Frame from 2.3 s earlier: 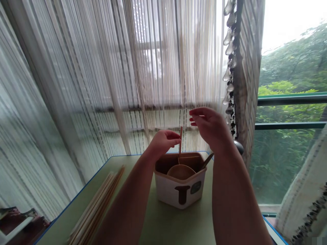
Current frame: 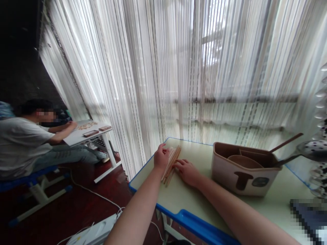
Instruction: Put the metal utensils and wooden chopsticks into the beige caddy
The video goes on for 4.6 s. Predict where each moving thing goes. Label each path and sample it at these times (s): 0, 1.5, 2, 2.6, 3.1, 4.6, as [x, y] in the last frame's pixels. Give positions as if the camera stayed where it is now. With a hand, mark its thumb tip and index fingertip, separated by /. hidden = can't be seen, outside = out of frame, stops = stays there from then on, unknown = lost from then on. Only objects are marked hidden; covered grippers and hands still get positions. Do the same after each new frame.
wooden chopstick: [173, 167] [191, 147] [190, 141] [195, 144] [207, 140] [299, 120]
left hand: [168, 148]/[166, 144] [181, 160]/[181, 159] [184, 160]/[184, 160] [185, 163]/[184, 162] [195, 164]/[195, 162] [269, 140]/[271, 142]
right hand: [180, 171]/[172, 166] [188, 152]/[183, 150] [190, 148]/[183, 147] [203, 134]/[207, 124] [217, 123]/[213, 125] outside

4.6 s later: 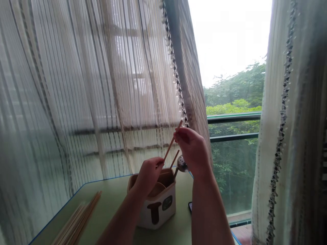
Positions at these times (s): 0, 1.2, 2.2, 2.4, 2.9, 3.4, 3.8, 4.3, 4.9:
wooden chopstick: [171, 144] [174, 143] [172, 160] [171, 163] [173, 161] stops
left hand: [165, 162]/[168, 162] [169, 165]/[172, 166] [170, 165]/[173, 163] [171, 166]/[174, 165] [171, 167]/[175, 166] [171, 169]/[176, 167] [171, 169]/[176, 167] [171, 169]/[175, 166] [164, 162]/[167, 156]
right hand: [178, 133]/[176, 130] [180, 135]/[176, 120] [178, 149]/[175, 150] [177, 150]/[176, 152] [176, 143]/[180, 154] [178, 138]/[180, 149] [176, 141]/[180, 152] [175, 142]/[179, 152] [163, 143]/[163, 142]

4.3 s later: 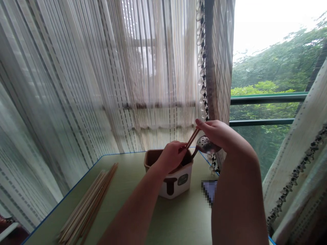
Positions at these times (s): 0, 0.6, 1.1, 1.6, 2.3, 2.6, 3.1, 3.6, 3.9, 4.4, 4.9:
wooden chopstick: hidden hidden hidden hidden hidden hidden [116, 174] [114, 178] [112, 180] [117, 181] [131, 165]
left hand: [186, 150]/[191, 147] [180, 141]/[183, 136] [117, 160]/[119, 156] [104, 166]/[103, 161] [106, 184]/[109, 180] [107, 182]/[110, 179] [109, 183]/[113, 180] [112, 181]/[113, 181] [118, 165]/[119, 163] [123, 170]/[126, 164] [134, 169]/[135, 164]
right hand: [195, 121]/[197, 132] [185, 119]/[182, 119] [144, 132]/[138, 122] [119, 182]/[113, 181] [128, 177]/[123, 175] [130, 174]/[127, 171] [129, 174]/[126, 171] [125, 167]/[124, 163] [126, 144]/[129, 137] [128, 141]/[130, 136] [135, 134]/[135, 128]

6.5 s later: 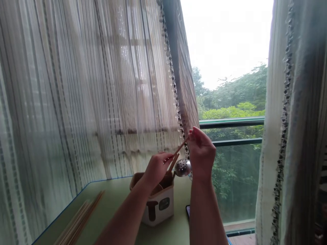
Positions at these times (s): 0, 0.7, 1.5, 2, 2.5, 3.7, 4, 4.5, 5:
wooden chopstick: [177, 151] [168, 155] [171, 163] [172, 167] [171, 169] hidden hidden [167, 171] [167, 171]
left hand: [172, 159]/[175, 158] [166, 166]/[168, 163] [168, 169]/[172, 167] [169, 171]/[173, 170] [169, 172]/[172, 170] [141, 165]/[145, 165] [95, 182]/[102, 177] [83, 197]/[90, 190] [84, 207]/[87, 206]
right hand: [191, 135]/[192, 128] [172, 138]/[171, 128] [180, 156]/[173, 152] [178, 155]/[174, 158] [167, 155]/[165, 152] [145, 165]/[141, 158] [120, 180]/[116, 175] [88, 203]/[80, 205] [97, 235]/[96, 230]

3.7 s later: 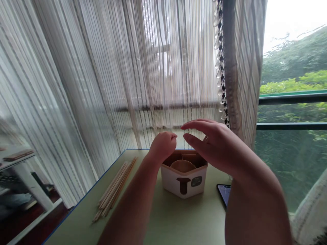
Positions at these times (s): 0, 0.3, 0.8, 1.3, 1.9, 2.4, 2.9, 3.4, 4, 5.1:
wooden chopstick: hidden hidden hidden [127, 176] [131, 165] [133, 167] [136, 166] [140, 166] [147, 179] [197, 120]
left hand: [175, 138]/[178, 139] [133, 148]/[138, 145] [125, 158]/[129, 154] [126, 165]/[129, 165] [131, 173]/[132, 171] [132, 174]/[133, 172] [138, 162]/[138, 164] [141, 167]/[142, 165] [149, 179]/[153, 174] [195, 136]/[198, 133]
right hand: [188, 135]/[181, 128] [165, 146]/[158, 141] [133, 163]/[127, 163] [139, 187]/[138, 183] [144, 178]/[142, 178] [142, 178]/[144, 170] [145, 172]/[144, 168] [152, 167]/[153, 162] [160, 163]/[157, 161] [203, 112]/[199, 107]

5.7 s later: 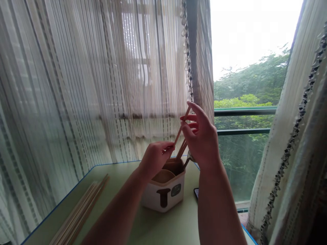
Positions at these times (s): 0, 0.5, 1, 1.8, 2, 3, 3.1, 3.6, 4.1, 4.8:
wooden chopstick: [180, 131] [179, 132] [177, 135] [176, 135] [176, 134] [174, 144] [175, 145] [176, 152] [178, 153] [178, 154]
left hand: [175, 149]/[177, 146] [175, 150]/[178, 147] [175, 150]/[177, 148] [174, 150]/[176, 148] [175, 150]/[176, 148] [174, 154]/[177, 150] [174, 153]/[177, 151] [175, 160]/[177, 158] [175, 159]/[178, 158] [176, 160]/[178, 161]
right hand: [187, 126]/[188, 103] [185, 126]/[183, 104] [182, 127]/[180, 108] [182, 127]/[179, 110] [182, 127]/[178, 110] [181, 133]/[177, 123] [181, 134]/[176, 125] [183, 138]/[180, 138] [183, 136]/[181, 129] [179, 137]/[177, 134]

